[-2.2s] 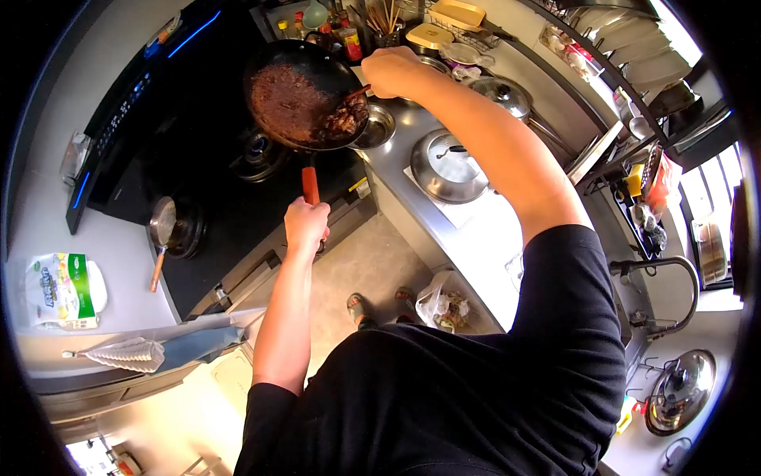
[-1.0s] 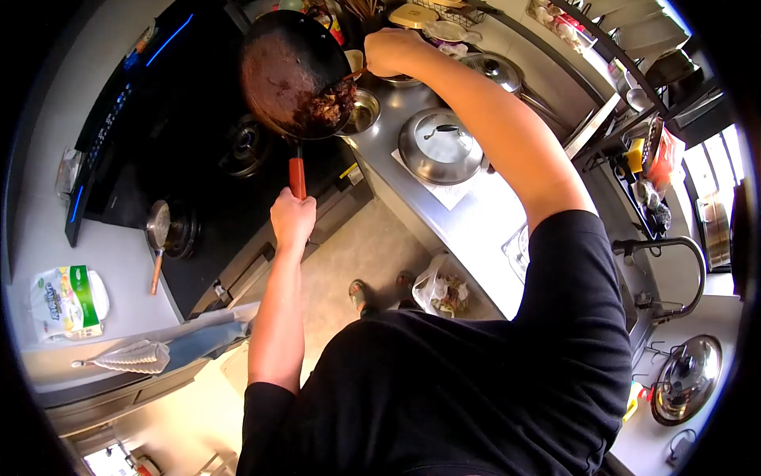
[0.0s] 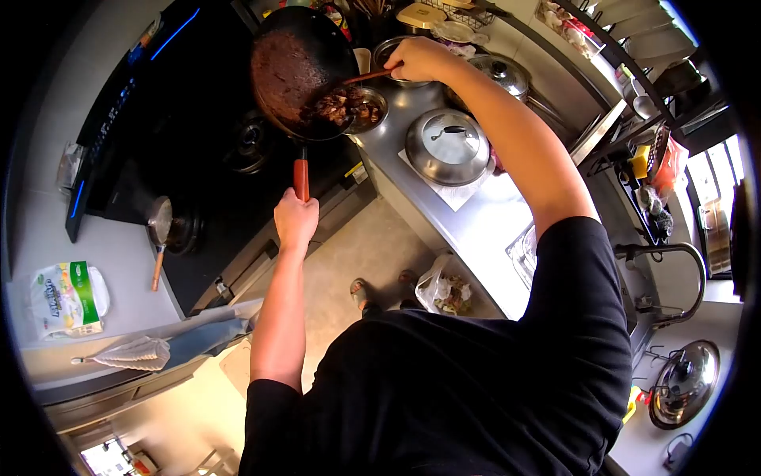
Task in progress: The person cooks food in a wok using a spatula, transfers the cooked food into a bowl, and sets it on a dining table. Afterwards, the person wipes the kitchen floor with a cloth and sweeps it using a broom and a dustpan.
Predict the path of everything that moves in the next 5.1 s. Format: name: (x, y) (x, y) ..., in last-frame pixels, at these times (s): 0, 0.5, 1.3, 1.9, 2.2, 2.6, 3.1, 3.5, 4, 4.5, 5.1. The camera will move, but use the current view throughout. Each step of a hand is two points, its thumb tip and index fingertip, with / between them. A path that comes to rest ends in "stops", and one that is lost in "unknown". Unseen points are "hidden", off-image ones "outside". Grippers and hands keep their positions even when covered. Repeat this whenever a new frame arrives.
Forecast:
wooden spatula: (363, 77) (376, 84) (373, 88) (359, 78) (382, 86) (377, 79) (386, 74) (381, 84) (343, 60) (351, 43) (403, 90)
right hand: (394, 74)/(388, 66) (409, 81)/(404, 73) (406, 79)/(409, 79) (398, 79)/(388, 67) (417, 89)/(408, 78) (413, 85)/(407, 72) (430, 85)/(419, 70) (427, 93)/(416, 81) (396, 71)/(387, 57) (390, 57)/(385, 48) (446, 98)/(434, 84)

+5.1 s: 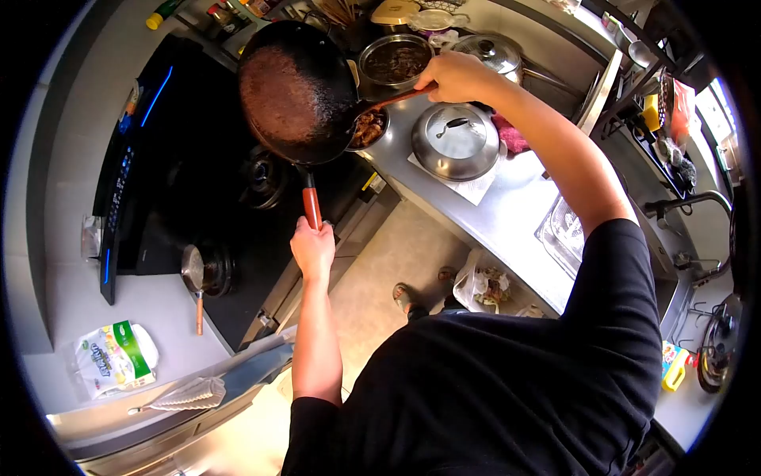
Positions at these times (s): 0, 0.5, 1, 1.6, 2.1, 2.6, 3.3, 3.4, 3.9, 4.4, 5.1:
black wok with orange handle: (297, 94) (299, 91) (286, 99) (280, 130) (274, 148) (234, 159) (235, 149) (238, 146) (228, 134) (224, 146) (232, 164)
wooden spatula: (390, 101) (372, 99) (408, 112) (332, 133) (203, 209) stops
steel lid with black handle: (455, 142) (455, 142) (455, 142) (455, 142) (455, 142) (441, 139) (512, 217) (505, 193) stops
white paper towel: (472, 190) (472, 190) (472, 190) (472, 190) (472, 190) (472, 190) (472, 190) (454, 186) (447, 108) (265, 117) (287, 161)
left hand: (324, 223)/(316, 226) (326, 223)/(316, 225) (318, 223)/(310, 228) (322, 242)/(316, 249) (312, 249)/(306, 251) (248, 261)/(246, 266) (227, 263)/(228, 264) (228, 260)/(231, 260) (226, 260)/(227, 259) (236, 264)/(235, 264) (238, 279)/(240, 280)
right hand: (436, 97)/(420, 85) (404, 104)/(399, 95) (449, 112)/(441, 107) (377, 143)/(379, 144) (405, 133)/(406, 121) (462, 133)/(445, 121) (488, 214)/(486, 185) (462, 199)/(463, 175) (443, 114)/(449, 101) (254, 99)/(256, 100) (303, 149)/(302, 140)

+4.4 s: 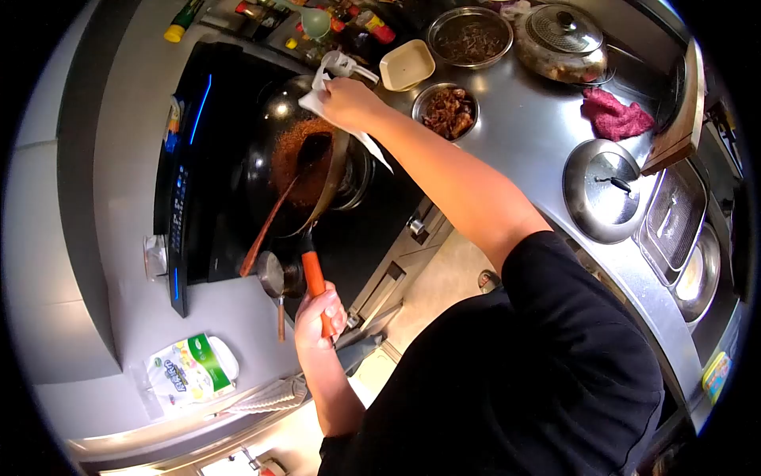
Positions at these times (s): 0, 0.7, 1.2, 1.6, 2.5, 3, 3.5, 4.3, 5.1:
black wok with orange handle: (297, 159) (303, 176) (292, 180) (297, 181) (327, 175) (316, 176) (324, 168) stops
white paper towel: (339, 117) (371, 165) (335, 154) (354, 128) (553, 251) (606, 319) hidden hidden hidden
left hand: (330, 291)/(328, 290) (332, 304)/(333, 304) (324, 306)/(324, 305) (326, 309)/(326, 307) (330, 282)/(324, 282) (318, 274)/(317, 275) (327, 294)/(320, 289) (326, 292)/(311, 282) (295, 275)/(287, 279)
right hand: (322, 98)/(325, 98) (392, 152)/(389, 141) (343, 155)/(336, 149) (360, 121)/(358, 114) (547, 268)/(543, 248) (604, 336)/(604, 336) (437, 290)/(431, 273) (482, 154)/(482, 155) (488, 55)/(486, 54)

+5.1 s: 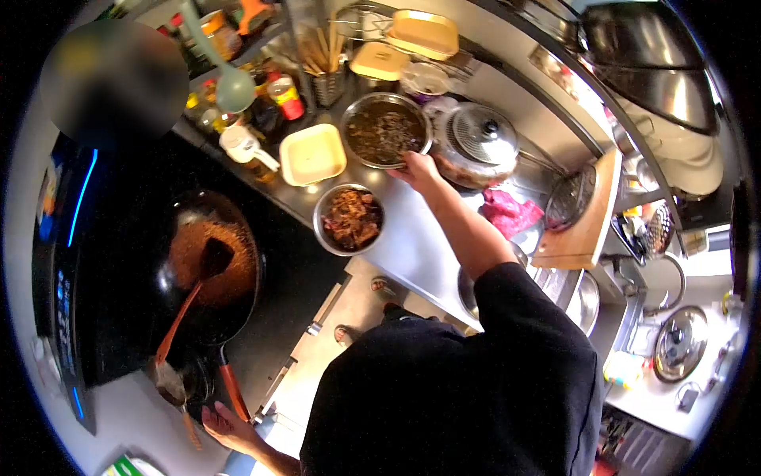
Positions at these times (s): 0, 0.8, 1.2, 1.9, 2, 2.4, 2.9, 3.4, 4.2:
wooden spatula: (188, 303) (188, 303) (185, 319) (196, 374) (194, 374) (193, 374) (203, 389) stops
large steel bowl: (385, 131) (374, 151) (257, 232) (201, 266) (196, 268) (191, 260) (148, 302) (155, 283) (170, 258)
left hand: (215, 405)/(206, 406) (171, 362)/(149, 357) (171, 367)/(160, 359) (183, 419)/(177, 407) (182, 419)/(175, 405) (193, 414)/(177, 406) (216, 426)/(184, 421) (245, 402)/(230, 396) (230, 414)/(205, 409)
right hand: (402, 156)/(398, 153) (430, 165)/(425, 165) (334, 218)/(336, 215) (226, 233)/(231, 227) (219, 230)/(222, 225) (199, 217)/(185, 193) (180, 263)/(143, 248) (192, 249)/(175, 216) (220, 235)/(225, 221)

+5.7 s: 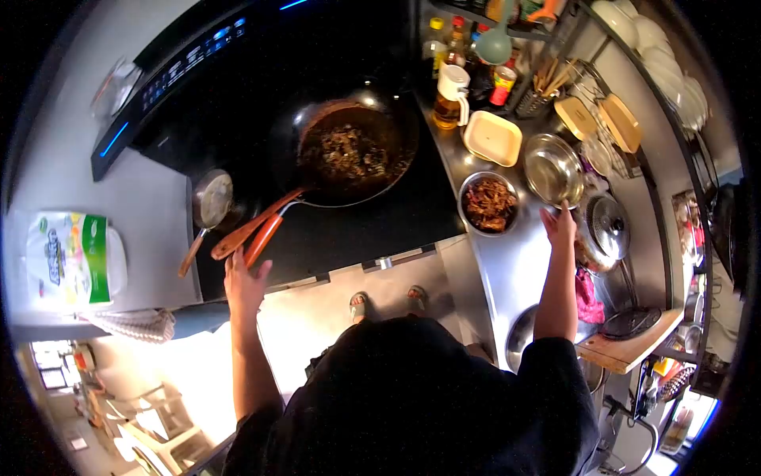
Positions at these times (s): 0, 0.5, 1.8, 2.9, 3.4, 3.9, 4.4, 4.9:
wooden spatula: (269, 214) (269, 214) (368, 177) (353, 164) (358, 158) (367, 148) (386, 160) (366, 159)
left hand: (268, 263)/(239, 245) (259, 263)/(246, 252) (262, 258)/(253, 237) (261, 257)/(248, 242) (252, 266)/(239, 258) (374, 273)/(384, 276) (380, 261)/(387, 264) (367, 272)/(373, 276)
right hand: (565, 200)/(556, 205) (225, 238)/(243, 212) (388, 221)/(385, 197) (375, 187)/(379, 177) (388, 181)/(391, 167) (389, 169)/(391, 152) (427, 195)/(425, 179) (392, 179)/(391, 168)

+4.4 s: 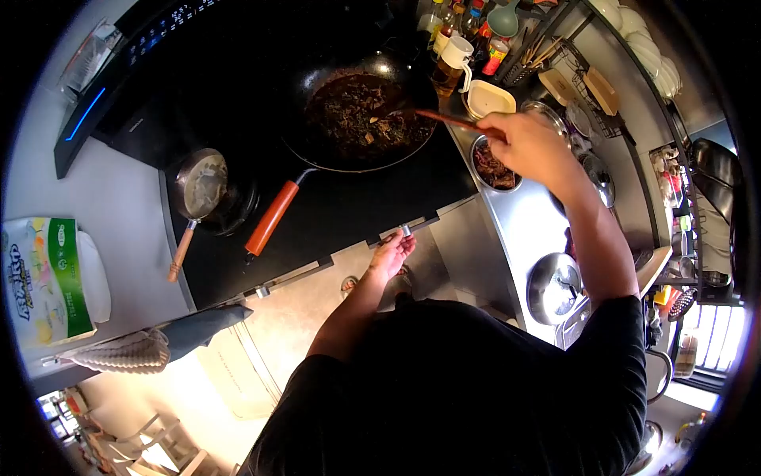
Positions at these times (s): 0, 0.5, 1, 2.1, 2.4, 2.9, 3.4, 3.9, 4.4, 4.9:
wooden spatula: (430, 114) (406, 115) (378, 102) (426, 177) (426, 177) (426, 177) (426, 177) (426, 177) hidden hidden
small steel bowl: (495, 164) (495, 164) (495, 164) (495, 164) (505, 165) (513, 183) (519, 225) (352, 365) (224, 456) (168, 475)
left hand: (399, 230)/(405, 232) (387, 242)/(392, 247) (265, 292)/(279, 293) (246, 277)/(249, 273) (334, 306)/(333, 304) (473, 172)/(467, 176) (480, 224)/(479, 219) (324, 377)/(328, 376) (235, 467)/(236, 466) outside
right hand: (494, 141)/(485, 129) (454, 128)/(446, 119) (420, 114)/(414, 103) (506, 219)/(498, 216) (500, 189)/(502, 193) (523, 206)/(523, 207) (538, 239)/(535, 235) (387, 342)/(386, 333) (223, 433)/(221, 429) (157, 456)/(158, 454)

